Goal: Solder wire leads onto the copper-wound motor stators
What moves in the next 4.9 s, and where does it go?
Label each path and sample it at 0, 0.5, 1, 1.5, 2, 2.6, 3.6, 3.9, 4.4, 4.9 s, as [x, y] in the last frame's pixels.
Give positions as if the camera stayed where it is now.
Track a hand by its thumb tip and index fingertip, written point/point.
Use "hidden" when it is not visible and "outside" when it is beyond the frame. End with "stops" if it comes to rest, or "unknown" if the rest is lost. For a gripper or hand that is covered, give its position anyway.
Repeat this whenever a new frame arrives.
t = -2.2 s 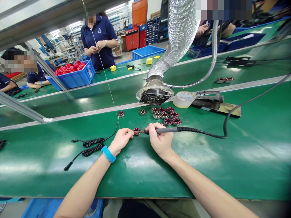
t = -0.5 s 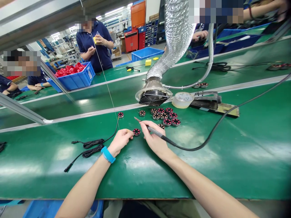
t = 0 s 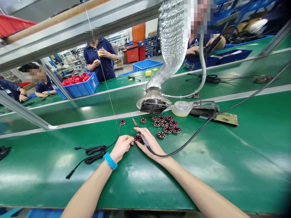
soldering iron: [143, 137] [144, 136] [142, 137] [140, 138] [141, 138] [196, 124] [188, 122] [176, 127] [171, 131] [163, 132]
solder wire: [115, 118] [117, 118] [118, 118] [123, 114] [129, 109] [122, 112] [140, 96] stops
copper-wound stator: [138, 139] [139, 137] [138, 138] [136, 136] [133, 138] [136, 135] [141, 137] [137, 134] [129, 122] [121, 103]
left hand: [136, 136]/[133, 142] [136, 137]/[131, 140] [135, 138]/[131, 140] [135, 138]/[132, 140] [135, 135]/[132, 137] [130, 131]/[130, 135] [138, 137]/[133, 131] [134, 136]/[131, 131] [126, 125]/[124, 122] [121, 109]/[117, 107]
right hand: [138, 141]/[134, 129] [139, 139]/[135, 129] [138, 142]/[134, 131] [137, 139]/[130, 130] [137, 137]/[132, 130] [187, 114]/[181, 115] [184, 114]/[181, 110] [170, 119]/[169, 115] [163, 122]/[161, 117] [157, 124]/[155, 121]

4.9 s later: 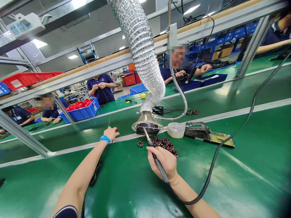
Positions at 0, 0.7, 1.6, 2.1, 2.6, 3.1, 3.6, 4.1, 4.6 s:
soldering iron: [156, 160] [157, 164] [155, 161] [158, 157] [174, 153] [212, 138] [248, 129] [214, 131] [205, 134]
bundled black cable: [95, 176] [97, 160] [80, 137] [56, 143] stops
copper-wound stator: hidden hidden [120, 132] [119, 130] [119, 128] [123, 141] [122, 144] stops
copper-wound stator: hidden hidden [124, 133] [124, 137] [124, 141] [124, 144] [125, 148] stops
copper-wound stator: [159, 159] [159, 159] [159, 159] [159, 159] [159, 159] [159, 159] [159, 159] [159, 159] [137, 159]
left hand: [120, 132]/[116, 131] [114, 135]/[109, 136] [101, 137]/[98, 135] [123, 127]/[117, 128] [121, 128]/[116, 129] [128, 144]/[121, 133] [127, 148]/[123, 139] [167, 168]/[157, 153] [141, 163]/[140, 154]
right hand: [150, 151]/[147, 148] [150, 153]/[146, 150] [149, 151]/[146, 149] [150, 147]/[146, 145] [165, 138]/[161, 133] [208, 125]/[200, 123] [248, 118]/[234, 125] [213, 126]/[213, 127] [144, 156]/[142, 151]

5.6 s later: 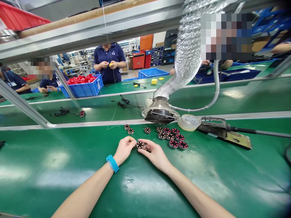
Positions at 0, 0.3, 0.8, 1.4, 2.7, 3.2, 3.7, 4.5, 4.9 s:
copper-wound stator: [140, 145] [141, 144] [141, 144] [142, 143] [140, 146] [140, 146] [140, 146] [134, 145] [138, 136]
copper-wound stator: [147, 130] [147, 130] [147, 130] [147, 130] [147, 130] [147, 130] [147, 130] [148, 141] [147, 144]
left hand: [138, 141]/[135, 144] [134, 136]/[132, 141] [138, 140]/[136, 144] [140, 142]/[137, 146] [137, 142]/[136, 146] [136, 141]/[136, 144] [133, 137]/[133, 134] [136, 148]/[135, 136] [139, 138]/[137, 127]
right hand: [138, 150]/[137, 141] [139, 148]/[138, 141] [138, 147]/[138, 143] [139, 146]/[140, 142] [138, 149]/[138, 143] [139, 149]/[138, 143] [149, 146]/[143, 135] [149, 142]/[144, 136] [147, 151]/[141, 146]

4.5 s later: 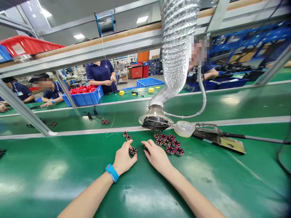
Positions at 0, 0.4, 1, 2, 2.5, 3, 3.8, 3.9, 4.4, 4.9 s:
copper-wound stator: [133, 151] [136, 142] [150, 134] stops
copper-wound stator: [146, 147] [145, 151] [143, 157] [138, 154] stops
left hand: [134, 154]/[133, 143] [137, 144]/[136, 133] [148, 135]/[143, 127] [134, 145]/[132, 147] [137, 151]/[134, 154] [139, 155]/[135, 156] [135, 148]/[133, 151] [135, 148]/[133, 152] [136, 147]/[134, 154] [135, 152]/[133, 156]
right hand: [147, 149]/[142, 142] [144, 157]/[139, 153] [143, 164]/[146, 157] [138, 157]/[136, 153] stops

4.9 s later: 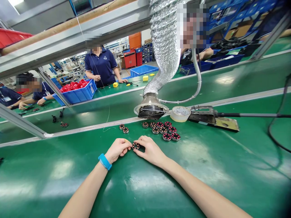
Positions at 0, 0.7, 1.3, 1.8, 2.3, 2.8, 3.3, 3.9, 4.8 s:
copper-wound stator: [126, 130] [126, 130] [126, 130] [126, 130] [127, 134] [134, 136] [135, 140] stops
copper-wound stator: [135, 146] [142, 138] [143, 131] [146, 129] stops
left hand: [132, 144]/[131, 148] [129, 138]/[126, 142] [129, 139]/[128, 143] [127, 135]/[127, 129] [129, 135]/[128, 133] [134, 141]/[134, 138] [131, 138]/[132, 138] [136, 141]/[134, 142] [134, 136]/[132, 139]
right hand: [135, 150]/[133, 145] [142, 139]/[144, 138] [145, 134]/[145, 135] [147, 131]/[147, 132] [148, 130]/[148, 131] [135, 135]/[132, 133] [135, 137]/[133, 137] stops

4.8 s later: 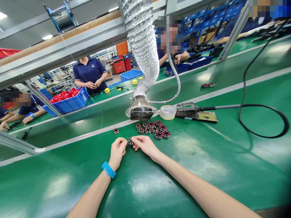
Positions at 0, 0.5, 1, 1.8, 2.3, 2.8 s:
left hand: [128, 140]/[127, 142] [129, 141]/[128, 144] [129, 141]/[129, 146] [128, 140]/[126, 142] [136, 149]/[131, 139] [130, 145]/[127, 140]

